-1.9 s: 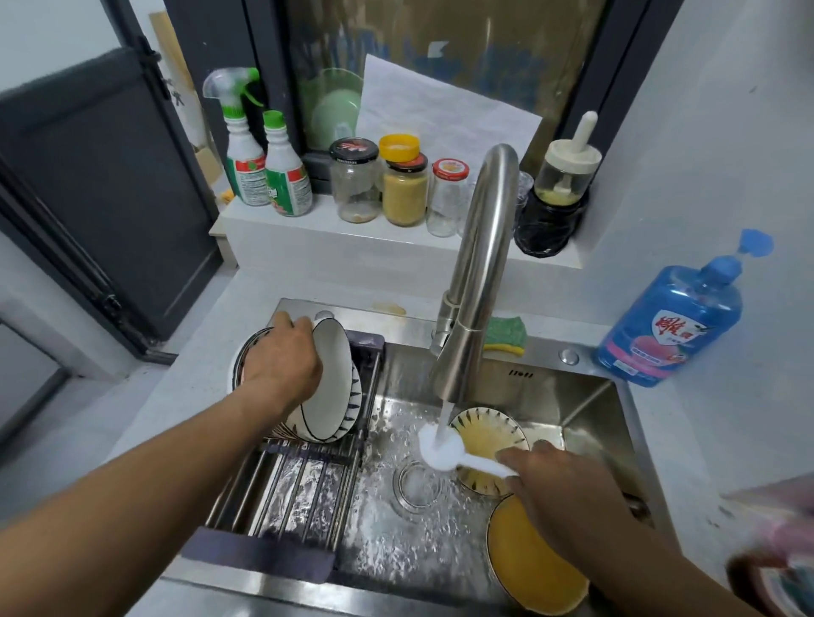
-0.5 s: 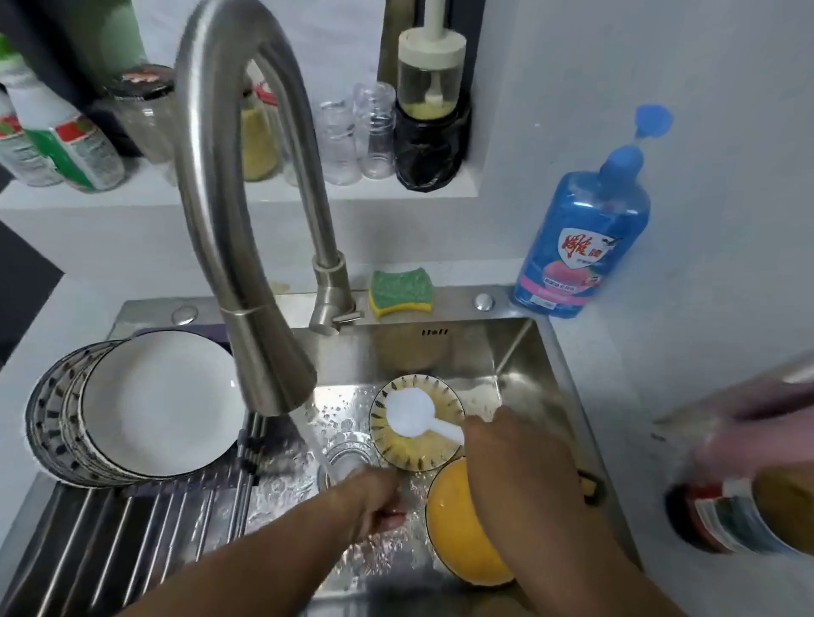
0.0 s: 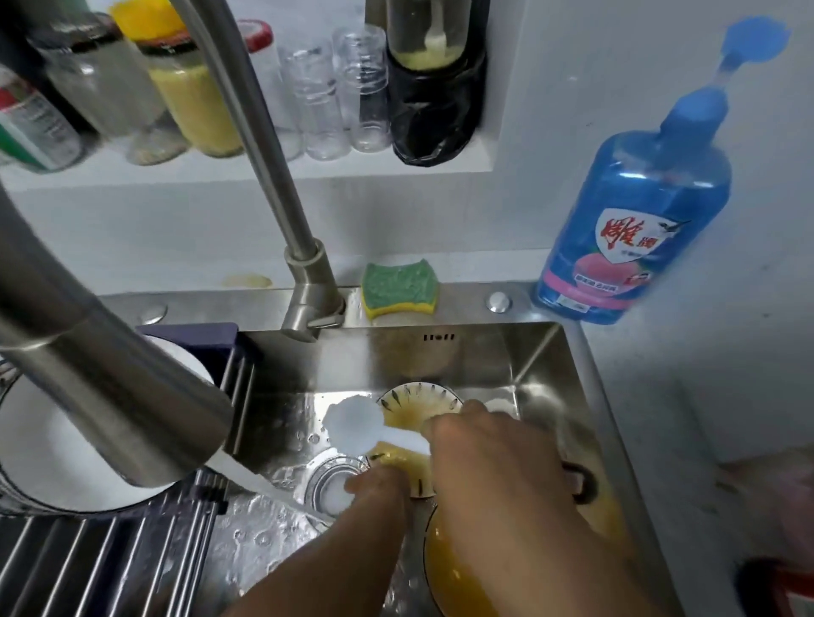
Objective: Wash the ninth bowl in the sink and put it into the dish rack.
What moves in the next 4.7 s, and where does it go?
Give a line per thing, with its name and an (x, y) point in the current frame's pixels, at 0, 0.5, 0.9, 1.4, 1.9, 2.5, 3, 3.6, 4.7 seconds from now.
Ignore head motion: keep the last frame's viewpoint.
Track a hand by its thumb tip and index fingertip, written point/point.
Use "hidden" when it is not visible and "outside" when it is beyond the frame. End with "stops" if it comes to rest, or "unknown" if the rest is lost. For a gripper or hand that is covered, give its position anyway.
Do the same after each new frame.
white dish brush with dark handle end: (413, 443) (433, 435) (454, 479) (293, 506) (343, 531) (303, 563) (403, 496) (330, 518) (306, 516)
white bowl with blue petal stripes: (417, 430) (422, 441) (373, 508) (250, 539) (267, 584) (277, 556) (272, 563) (253, 580) (242, 572)
right hand: (458, 435)/(426, 416) (459, 428)/(440, 416) (469, 487)/(461, 472) (313, 519)/(315, 510) (363, 556)/(361, 541) (325, 580)/(317, 537) (434, 520)/(414, 475) (300, 612)/(317, 524) (316, 522)/(319, 473)

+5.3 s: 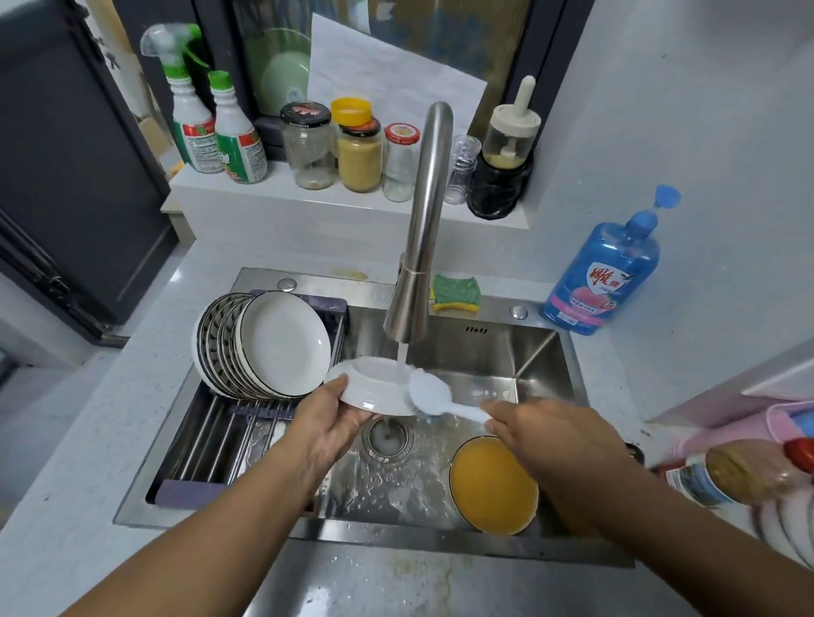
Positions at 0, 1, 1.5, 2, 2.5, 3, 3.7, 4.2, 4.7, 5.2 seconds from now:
white dish brush with dark handle end: (473, 413) (437, 393) (438, 375) (414, 406) (485, 381) (431, 395) (482, 362) (472, 367) (473, 382) (435, 403)
white bowl with blue petal stripes: (379, 385) (384, 395) (384, 400) (377, 398) (381, 385) (378, 392) (422, 379) (372, 382) (363, 401) (301, 324)
left hand: (352, 380)/(358, 377) (355, 380)/(359, 379) (366, 385)/(367, 382) (353, 388)/(357, 381) (343, 373)/(351, 369) (348, 374)/(353, 375) (419, 388)/(419, 386) (344, 358)/(345, 361) (345, 391)/(363, 384) (269, 325)/(296, 331)
right hand: (488, 417)/(484, 412) (450, 393)/(445, 384) (451, 373)/(440, 357) (425, 407)/(417, 390) (494, 385)/(487, 379) (447, 398)/(440, 382) (497, 367)/(493, 353) (486, 371)/(480, 364) (484, 384)/(481, 381) (447, 401)/(447, 398)

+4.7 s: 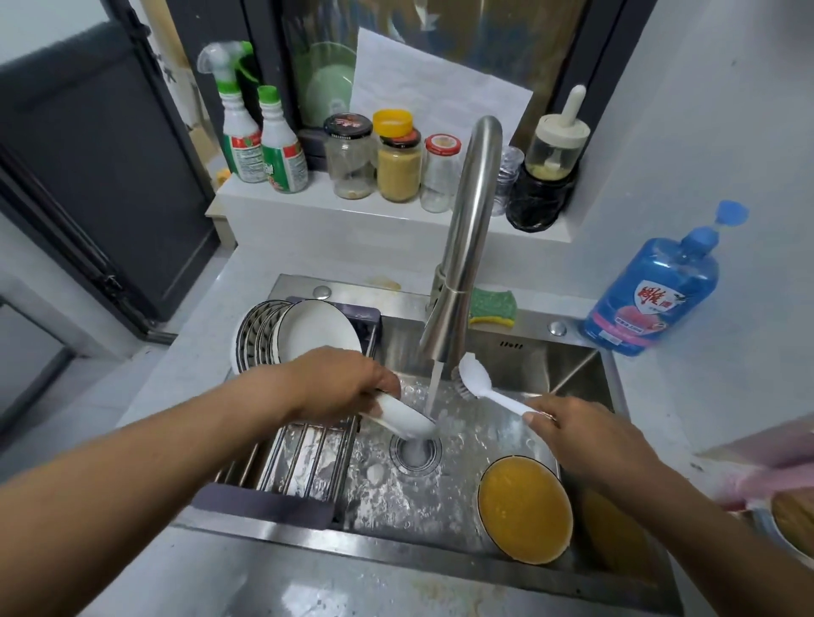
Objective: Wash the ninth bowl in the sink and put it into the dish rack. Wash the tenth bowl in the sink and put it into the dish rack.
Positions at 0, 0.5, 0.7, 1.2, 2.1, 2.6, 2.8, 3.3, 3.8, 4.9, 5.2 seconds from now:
white dish brush with dark handle end: (513, 405) (472, 424) (458, 415) (452, 415) (459, 421) (521, 438) (511, 435) (546, 446) (521, 470) (458, 456) (475, 414)
white bowl with blue petal stripes: (397, 415) (337, 333) (331, 339) (325, 354) stops
ribbed white bowl with black rim: (524, 509) (524, 509) (524, 509) (524, 509) (524, 509) (524, 509) (526, 506) (526, 506) (465, 465) (424, 421) (433, 433)
left hand: (381, 406)/(399, 399) (309, 335)/(334, 341) (301, 339)/(322, 344) (282, 338)/(284, 346) (448, 456)/(463, 466) (486, 457)/(493, 462) (493, 460)/(494, 470) (480, 490)/(487, 479) (444, 478)/(450, 476) (387, 457)/(398, 418) (395, 460)/(410, 420)
right hand: (525, 408)/(521, 404) (485, 423)/(485, 420) (472, 415)/(470, 410) (460, 417)/(464, 408) (463, 437)/(454, 443) (528, 443)/(521, 455) (519, 435)/(513, 451) (554, 448)/(548, 460) (535, 473)/(538, 485) (480, 460)/(484, 469) (493, 423)/(488, 427)

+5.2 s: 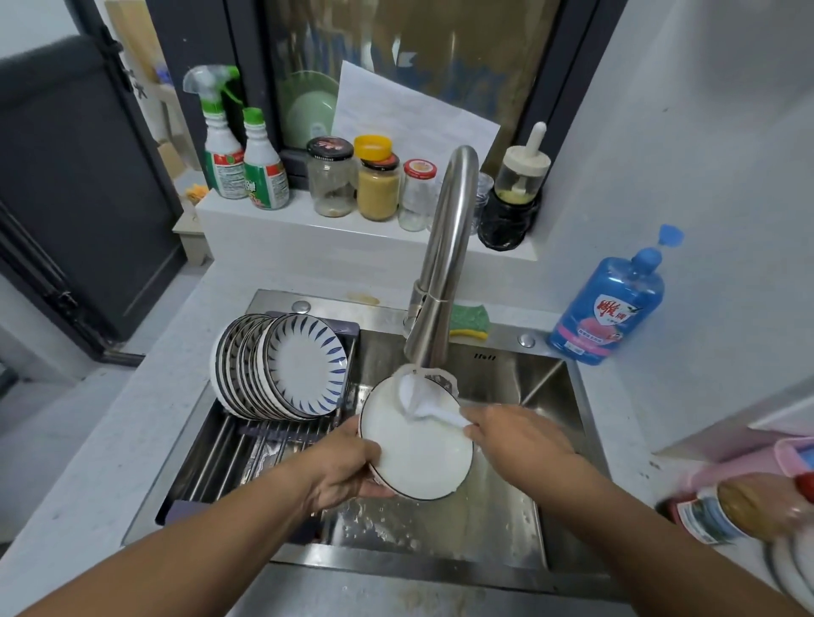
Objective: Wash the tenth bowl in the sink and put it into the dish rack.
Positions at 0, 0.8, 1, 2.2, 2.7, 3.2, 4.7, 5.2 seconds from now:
white dish brush with dark handle end: (455, 419) (490, 460) (452, 423) (466, 400) (502, 416) (478, 404) (502, 429) (488, 378)
ribbed white bowl with black rim: (417, 438) (416, 430) (429, 441) (422, 424) (407, 425) (418, 429) (401, 391) (407, 421)
left hand: (379, 467)/(392, 427) (387, 424)/(394, 415) (395, 417)/(408, 423) (373, 367)/(402, 380) (354, 381)/(379, 405) (376, 421)/(388, 436) (373, 395)/(381, 388) (387, 453)/(402, 411)
right hand: (473, 426)/(468, 430) (505, 468)/(495, 463) (472, 433)/(464, 423) (483, 409)/(475, 400) (513, 419)/(504, 427) (462, 426)/(451, 432) (514, 428)/(508, 435) (495, 375)/(497, 386)

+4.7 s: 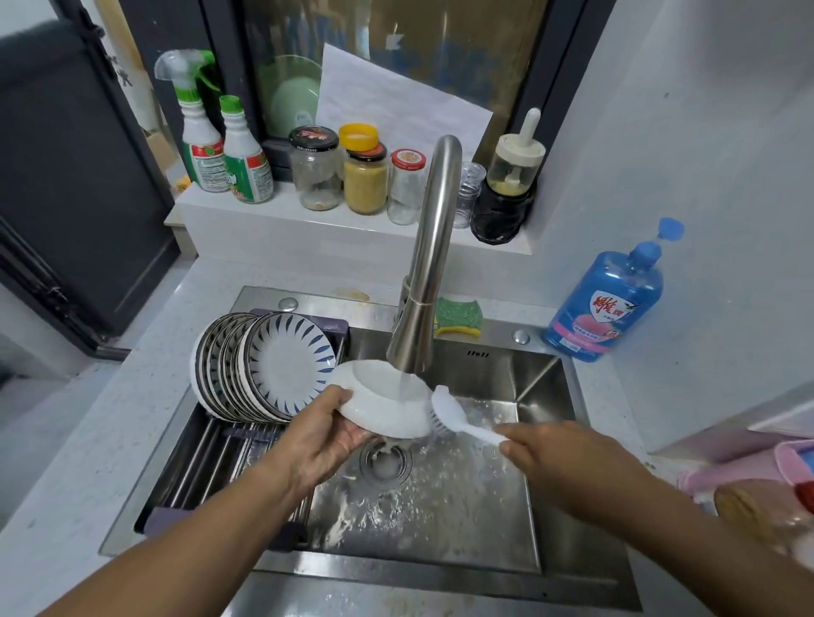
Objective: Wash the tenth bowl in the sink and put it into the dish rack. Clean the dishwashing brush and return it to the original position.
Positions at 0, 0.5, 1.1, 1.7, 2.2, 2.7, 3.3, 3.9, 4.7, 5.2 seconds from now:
white dish brush with dark handle end: (488, 436) (475, 383) (434, 414) (430, 407) (408, 413) (421, 395) (474, 413) (448, 439) (421, 435) (417, 430)
ribbed white bowl with black rim: (383, 398) (387, 431) (388, 427) (379, 410) (352, 428) (357, 398) (396, 410) (368, 412) (288, 344) (297, 350)
left hand: (356, 400)/(365, 392) (369, 462)/(385, 417) (387, 429)/(385, 403) (363, 419)/(364, 397) (349, 442)/(343, 415) (344, 410)/(342, 389) (391, 402)/(391, 391) (332, 423)/(356, 417) (255, 335)/(271, 352) (261, 348)/(266, 360)
right hand: (500, 436)/(495, 442) (481, 380)/(484, 391) (451, 414)/(442, 395) (442, 406)/(440, 399) (397, 398)/(391, 404) (411, 376)/(406, 375) (467, 406)/(460, 422) (457, 450)/(448, 456) (424, 444)/(414, 448) (417, 439)/(409, 444)

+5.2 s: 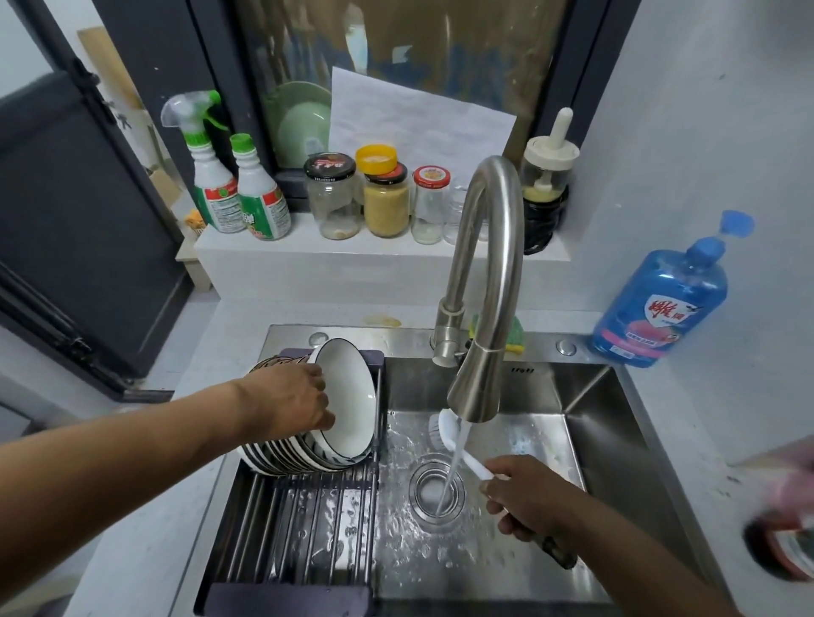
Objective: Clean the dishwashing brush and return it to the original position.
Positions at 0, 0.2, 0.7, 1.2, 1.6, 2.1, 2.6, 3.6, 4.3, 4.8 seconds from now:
white dish brush with dark handle end: (483, 473) (483, 471) (466, 452) (484, 422) (452, 459) (389, 484) (400, 490) (467, 436) (495, 477) (546, 505)
left hand: (306, 399)/(312, 410) (305, 398)/(315, 406) (318, 434)/(341, 416) (441, 402)/(459, 458) (448, 453)/(417, 481) (399, 501)/(384, 479) (412, 497)/(397, 507) (469, 432)/(459, 431) (450, 453)/(459, 463) (457, 474)/(477, 487)
right hand: (486, 483)/(477, 489) (485, 480)/(476, 486) (453, 439)/(451, 447) (454, 407)/(433, 411) (467, 429)/(448, 433) (416, 449)/(396, 458) (408, 470)/(387, 478) (453, 425)/(428, 421) (526, 495)/(509, 481) (566, 530)/(556, 503)

